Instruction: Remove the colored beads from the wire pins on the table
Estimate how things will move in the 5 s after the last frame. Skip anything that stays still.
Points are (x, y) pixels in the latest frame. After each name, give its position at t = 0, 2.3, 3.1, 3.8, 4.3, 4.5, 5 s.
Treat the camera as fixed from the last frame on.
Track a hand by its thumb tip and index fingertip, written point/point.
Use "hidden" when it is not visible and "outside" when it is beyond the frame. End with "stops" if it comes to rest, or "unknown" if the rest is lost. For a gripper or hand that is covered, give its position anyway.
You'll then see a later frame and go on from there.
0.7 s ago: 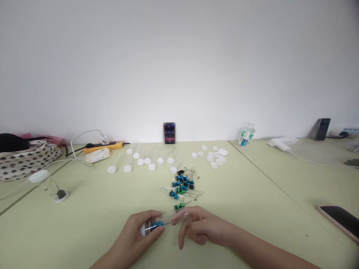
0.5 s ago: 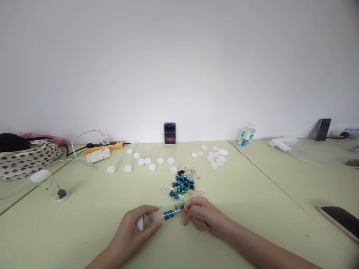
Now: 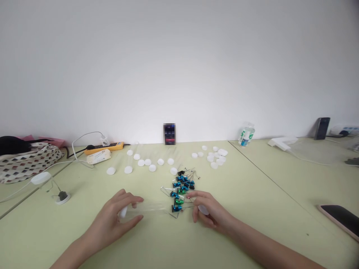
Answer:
clear tube with white base: (140, 211) (110, 167) stops
clear tube with white base: (53, 190) hidden (170, 215) (158, 217) (154, 213) (146, 211) (94, 187)
white tube cap: (204, 210) (212, 165) (207, 165) stops
white tube cap: (41, 178) hidden (192, 207) (186, 219) (188, 205) (189, 203) (198, 202)
black metallic bead: (62, 196) (62, 196) (161, 221) (152, 215) (162, 210) (167, 207) (168, 205)
thin wire pin: (56, 185) hidden (175, 214) (165, 215) (172, 208) (177, 204) hidden
left hand: (138, 215)/(143, 201) (103, 188)/(98, 176) (159, 228)/(160, 216) (150, 204)/(145, 230) (144, 205)/(135, 226) (137, 203)/(128, 221) (95, 188)/(97, 196)
right hand: (197, 204)/(187, 199) (211, 166)/(209, 165) (186, 193)/(184, 207) (187, 223)/(168, 211) (186, 209)/(178, 209) (186, 206)/(180, 206) (192, 192)/(185, 192)

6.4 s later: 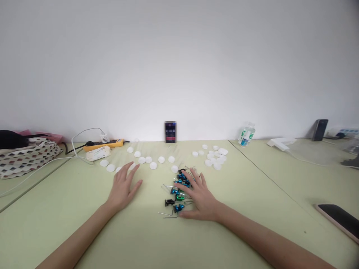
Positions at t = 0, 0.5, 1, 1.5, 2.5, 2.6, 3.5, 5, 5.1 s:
silver hex key: (171, 217) (173, 218) (176, 219) (175, 219) (177, 222) (176, 224) (172, 230) (190, 216) (189, 215)
left hand: (139, 180)/(140, 166) (179, 223)/(179, 186) (178, 217)/(179, 188) (172, 215)/(172, 204) (170, 219)/(172, 220) (170, 218)/(172, 221) (164, 217)/(164, 221) (177, 208)/(181, 205) (179, 209)/(182, 206)
right hand: (182, 217)/(176, 185) (182, 201)/(178, 182) (204, 170)/(201, 166) (213, 168)/(210, 166) (212, 170)/(208, 167) (212, 169)/(208, 167) (187, 218)/(181, 211) (191, 211)/(186, 216) (190, 211)/(186, 216)

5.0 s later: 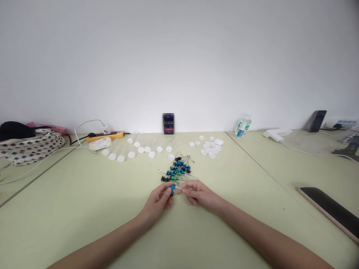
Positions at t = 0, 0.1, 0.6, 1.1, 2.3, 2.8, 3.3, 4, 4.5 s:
silver hex key: (178, 188) (178, 189) (178, 190) (179, 190) (179, 200) (184, 189) (181, 199) (181, 190) (181, 186)
thin wire pin: (176, 181) (176, 181) (176, 183) hidden hidden (187, 186) (185, 187) (182, 187) (178, 188)
left hand: (172, 188)/(175, 186) (173, 189)/(177, 187) (175, 192)/(176, 193) (174, 192)/(175, 194) (175, 195)/(180, 193) (175, 195)/(181, 191) (175, 196)/(182, 193) (173, 194)/(179, 190) (169, 197)/(177, 190)
right hand: (183, 190)/(179, 194) (183, 190)/(179, 195) (182, 192)/(179, 196) (181, 193)/(178, 197) (180, 201)/(177, 204) (179, 206)/(184, 207) (179, 205)/(181, 207) (177, 203)/(186, 203) (181, 185)/(183, 194)

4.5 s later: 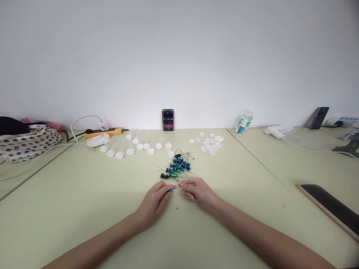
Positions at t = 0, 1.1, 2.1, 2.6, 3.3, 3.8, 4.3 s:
blue metallic bead: (171, 191) hidden (143, 175) stops
black metallic bead: (165, 176) (165, 176) (171, 184) (173, 182) (175, 187) stops
silver hex key: (181, 184) (179, 183) (178, 184) (178, 185) (182, 185) (179, 193) (183, 185)
thin wire pin: (178, 186) (172, 193) hidden hidden hidden hidden hidden
left hand: (169, 194)/(176, 187) (160, 181)/(165, 174) (170, 182)/(172, 191) (173, 186)/(176, 191) (174, 188)/(178, 192) stops
right hand: (181, 182)/(183, 192) (180, 185)/(178, 191) (180, 184)/(175, 190) (181, 186)/(178, 192) (178, 196)/(185, 199) (178, 195)/(177, 198) (177, 199)/(184, 197)

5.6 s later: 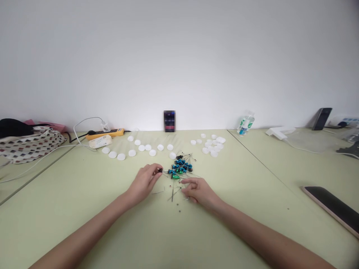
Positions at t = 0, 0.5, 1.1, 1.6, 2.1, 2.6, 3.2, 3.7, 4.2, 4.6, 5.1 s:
black metallic bead: (160, 171) (146, 171) stops
green metallic bead: (175, 177) (175, 177) (175, 177) (176, 178) (177, 177) (180, 178) (180, 177) (181, 179) (182, 180) (183, 182) (186, 185)
silver hex key: (187, 198) (188, 195) (183, 185) (184, 187) (183, 185) (185, 179) (186, 179) (186, 182) (186, 183) (189, 185) (191, 193)
left hand: (160, 173)/(163, 171) (147, 168)/(147, 168) (162, 173)/(164, 168) (176, 179)/(177, 178) (175, 178)/(175, 180) (178, 179)/(179, 181) (178, 179)/(180, 181) (180, 181)/(183, 182) (182, 181)/(184, 184) (183, 184)/(181, 190) (186, 187)/(186, 191)
right hand: (182, 190)/(182, 184) (182, 187)/(187, 190) (183, 185)/(186, 190) (183, 189)/(186, 193) (184, 185)/(185, 189) (186, 182)/(187, 186) (186, 181)/(187, 186) (187, 183)/(186, 188) (187, 183)/(190, 190) (187, 189)/(189, 192) (185, 195)/(194, 197)

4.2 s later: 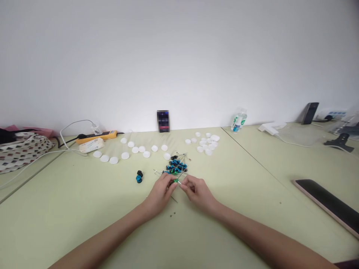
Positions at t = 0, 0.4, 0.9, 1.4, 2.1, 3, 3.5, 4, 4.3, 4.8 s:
green metallic bead: (176, 181) (177, 184) (179, 186) (177, 186) (178, 186) (174, 182) (177, 195) (165, 184) (158, 175) (148, 162)
silver hex key: (180, 184) (183, 186) (185, 194) (183, 197) (184, 189) (185, 191) (186, 178) (186, 176) (187, 179) (190, 186)
thin wire pin: (174, 199) (174, 199) (174, 199) (174, 199) (174, 199) (174, 199) (174, 192) (175, 187) stops
thin wire pin: hidden hidden hidden hidden (186, 184) (182, 181) (181, 184) (178, 180) (174, 183) (174, 183)
left hand: (176, 182)/(178, 185) (177, 185)/(176, 191) (180, 188)/(180, 193) (178, 187)/(178, 193) (179, 187)/(180, 192) (177, 182)/(172, 190) (178, 194)/(177, 201) (169, 184)/(168, 187) (167, 187)/(174, 186) (153, 164)/(155, 160)
right hand: (181, 184)/(185, 191) (181, 190)/(184, 193) (179, 196)/(188, 198) (182, 194)/(180, 194) (180, 195)/(183, 196) (179, 189)/(186, 190) (184, 174)/(190, 181) (185, 175)/(188, 183) (183, 178)/(183, 185) (183, 175)/(184, 182)

